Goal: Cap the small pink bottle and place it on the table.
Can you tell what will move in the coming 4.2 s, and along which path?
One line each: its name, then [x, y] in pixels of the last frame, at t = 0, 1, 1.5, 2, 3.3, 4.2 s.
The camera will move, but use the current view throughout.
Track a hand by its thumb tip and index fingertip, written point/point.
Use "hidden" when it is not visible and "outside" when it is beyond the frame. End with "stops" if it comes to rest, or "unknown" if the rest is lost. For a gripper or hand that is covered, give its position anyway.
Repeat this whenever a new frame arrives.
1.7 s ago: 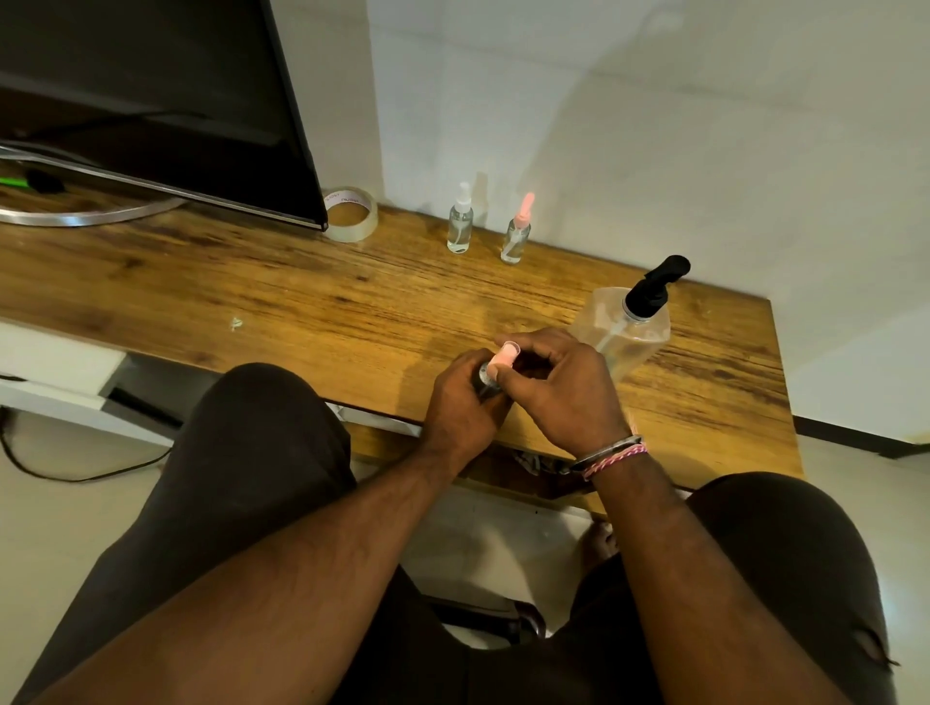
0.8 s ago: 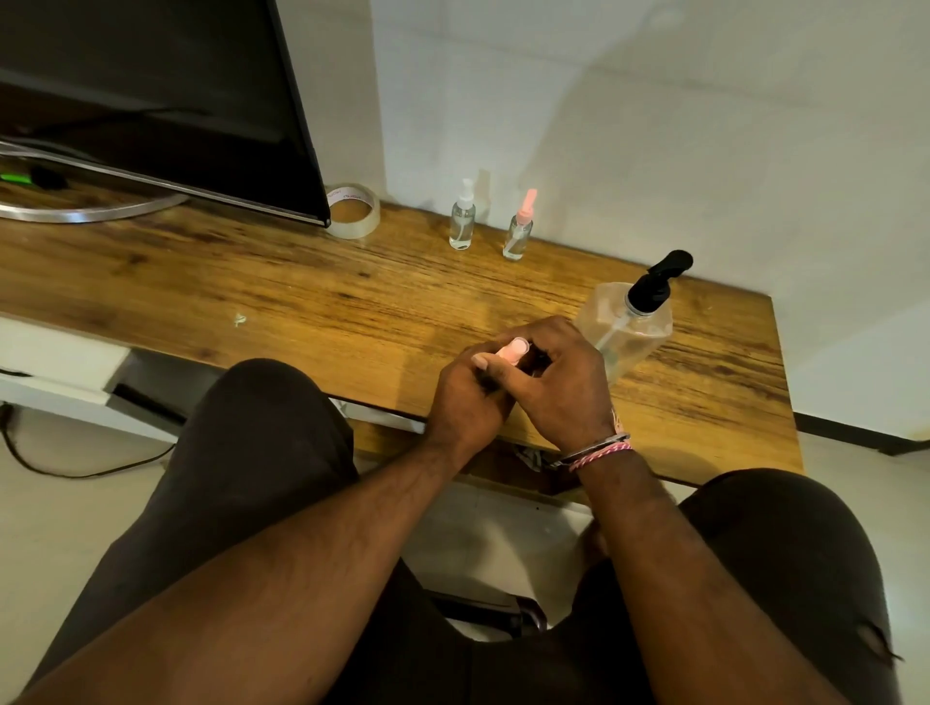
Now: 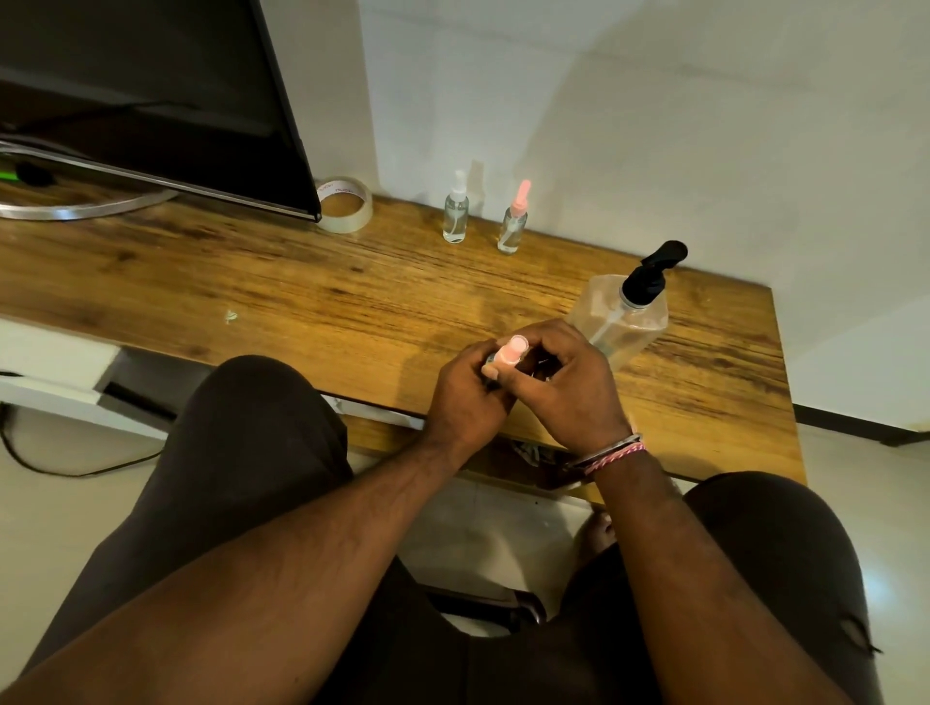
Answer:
left hand: [521, 372]/[515, 344] [523, 367]/[517, 347] [524, 374]/[517, 347] [520, 365]/[514, 347] [515, 359]/[510, 347] [514, 394]/[514, 397]

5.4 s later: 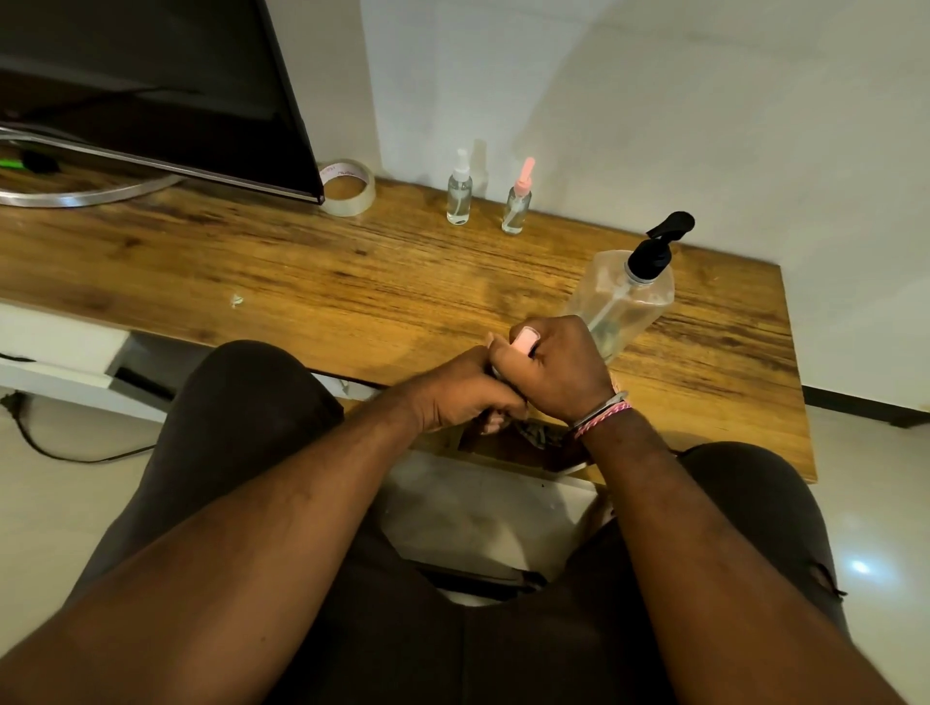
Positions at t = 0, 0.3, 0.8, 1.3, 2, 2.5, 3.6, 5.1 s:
small clear spray bottle with pink cap: [510, 356] [512, 351] [466, 316] [467, 317] [409, 211] [407, 191] stops
large clear bottle with black pump: [623, 294] [623, 294] [623, 294] [623, 294] [623, 294] [623, 294] [623, 294] [591, 283]
left hand: [513, 413]/[517, 407] [516, 386]/[522, 383] [491, 329]/[490, 333] [480, 326]/[478, 326] [390, 274]/[383, 256] [384, 242]/[379, 225] [410, 291]/[413, 277] [546, 331]/[546, 282]
right hand: [492, 334]/[515, 368] [500, 324]/[523, 361] [498, 331]/[506, 323] [468, 346]/[483, 320] [404, 233]/[418, 217] [400, 208]/[419, 194] [425, 293]/[445, 269] [549, 316]/[611, 289]

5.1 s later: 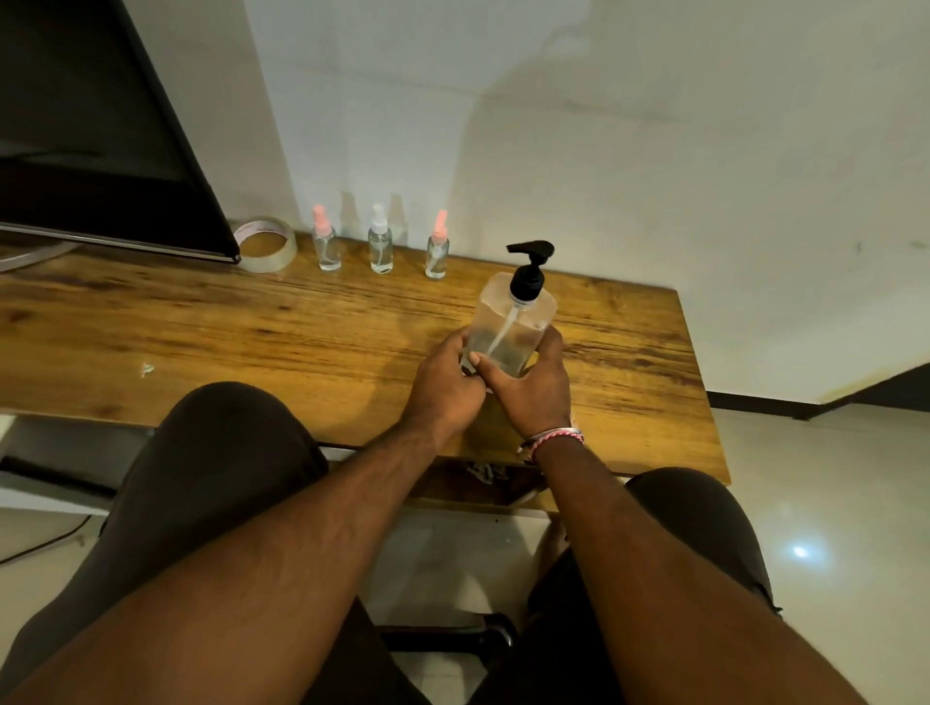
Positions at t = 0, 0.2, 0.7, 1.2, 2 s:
large clear bottle with black pump: [510, 323] [516, 325] [508, 331] [502, 255] [498, 225]
left hand: [474, 371]/[470, 324] [479, 368]/[463, 326] [465, 362]/[479, 336] [438, 297]/[435, 276] [435, 283]/[433, 265]
right hand: [474, 357]/[529, 326] [482, 362]/[527, 335] [466, 378]/[507, 334] [462, 290]/[503, 259] [461, 263]/[504, 233]

